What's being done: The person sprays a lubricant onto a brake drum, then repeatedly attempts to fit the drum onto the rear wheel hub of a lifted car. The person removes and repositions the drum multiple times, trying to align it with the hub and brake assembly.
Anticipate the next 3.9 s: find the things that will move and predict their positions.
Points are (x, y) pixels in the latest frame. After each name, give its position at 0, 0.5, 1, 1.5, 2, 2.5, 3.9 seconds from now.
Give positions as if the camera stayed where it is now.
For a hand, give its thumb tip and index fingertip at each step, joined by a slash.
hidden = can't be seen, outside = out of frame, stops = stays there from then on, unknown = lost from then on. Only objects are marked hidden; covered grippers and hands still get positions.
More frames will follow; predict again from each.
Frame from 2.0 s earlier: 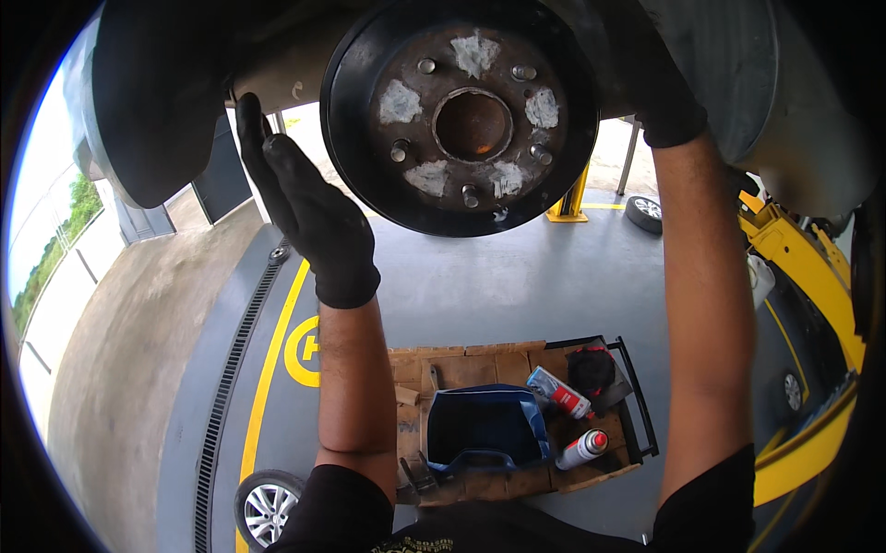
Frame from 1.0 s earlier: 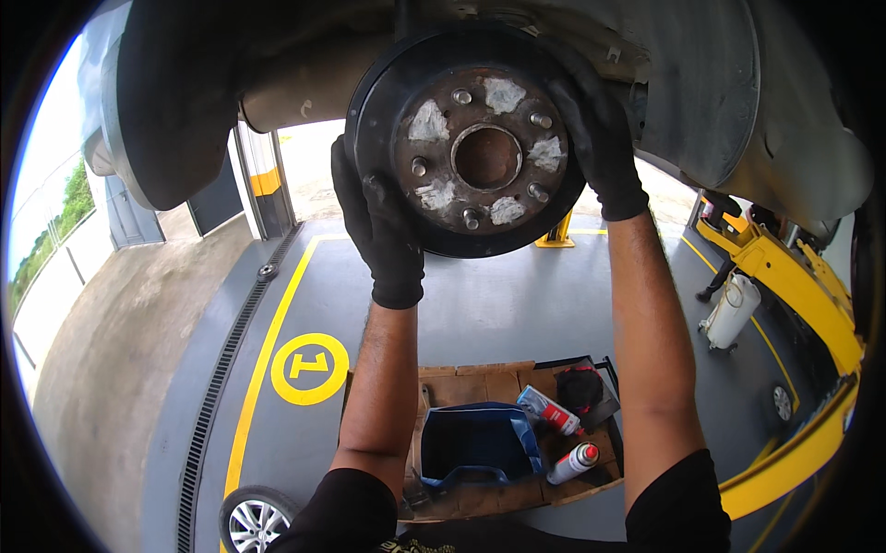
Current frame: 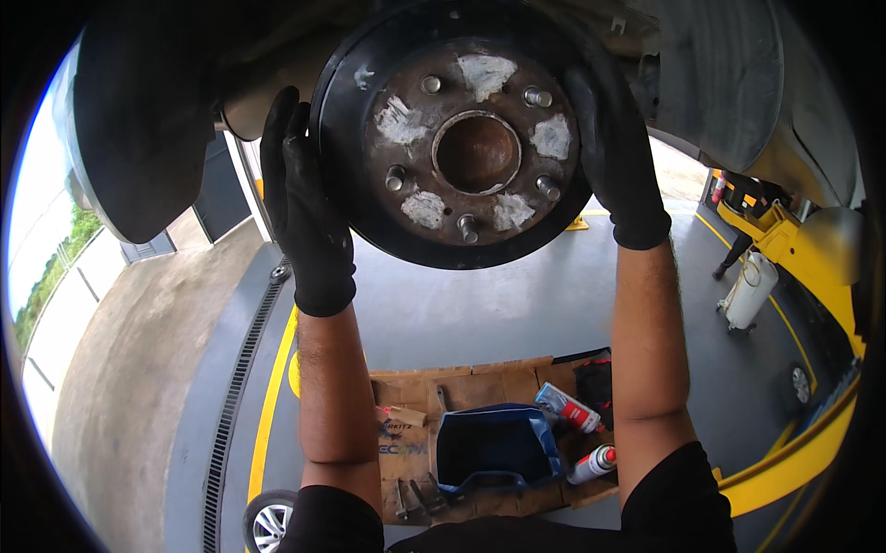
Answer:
black brake drum with rusty center: (473, 148) (474, 148) (472, 147) (470, 147) (470, 148) (467, 149) (537, 149)
left hand: (298, 146)/(287, 96) outside (380, 15)/outside (324, 146)/(308, 102) (398, 29)/(410, 6) (349, 181)/(324, 142) (405, 104)/(372, 61)
right hand: (566, 74)/(564, 34) (571, 204)/(604, 172) (565, 207)/(614, 157) (547, 72)/(539, 21) (576, 185)/(599, 143) (490, 26)/(465, 7) (585, 149)/(619, 104)

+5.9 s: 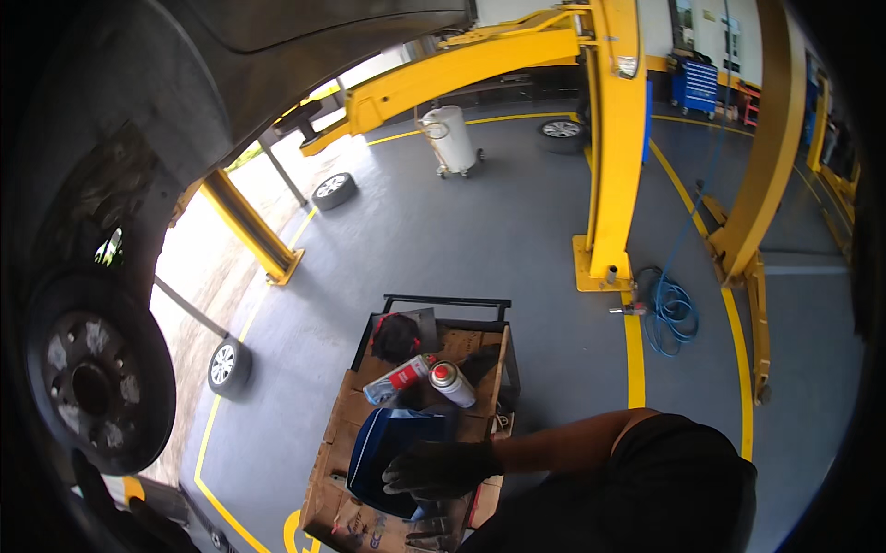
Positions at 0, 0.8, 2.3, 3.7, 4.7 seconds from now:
left hand: (136, 498)/(88, 467) (644, 382)/(641, 369) (695, 224)/(691, 237) (674, 36)/(669, 25) (680, 98)/(675, 96)
right hand: (414, 488)/(386, 480) (746, 358)/(739, 350) (725, 185)/(721, 188) (711, 151)/(713, 155) (678, 91)/(677, 96)

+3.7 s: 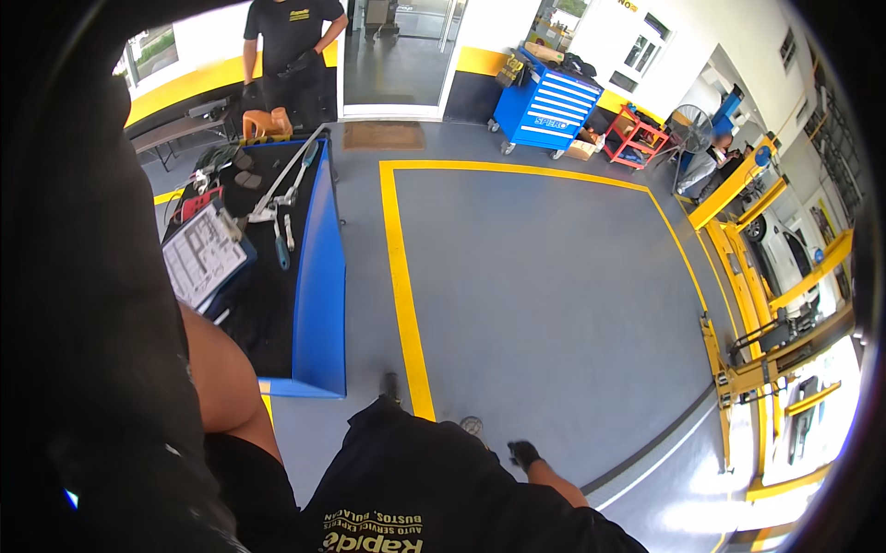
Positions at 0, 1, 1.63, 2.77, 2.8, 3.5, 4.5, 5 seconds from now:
right hand: (505, 443)/(508, 445) (464, 273)/(450, 294) (451, 286)/(445, 293) (373, 292)/(378, 297) (363, 286)/(370, 290) (249, 308)/(270, 313) (266, 282)/(287, 296) (355, 252)/(370, 270)

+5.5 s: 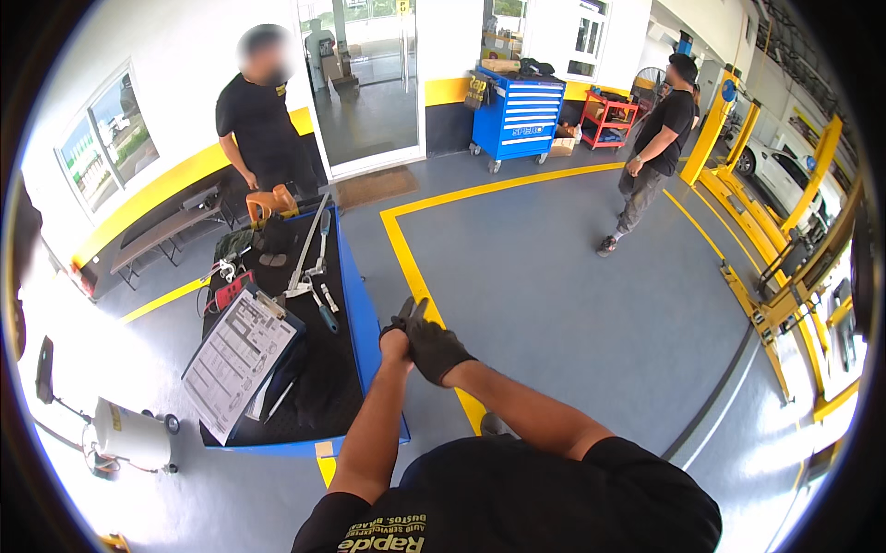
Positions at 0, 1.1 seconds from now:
left hand: (408, 318)/(416, 309) (370, 323)/(379, 314)

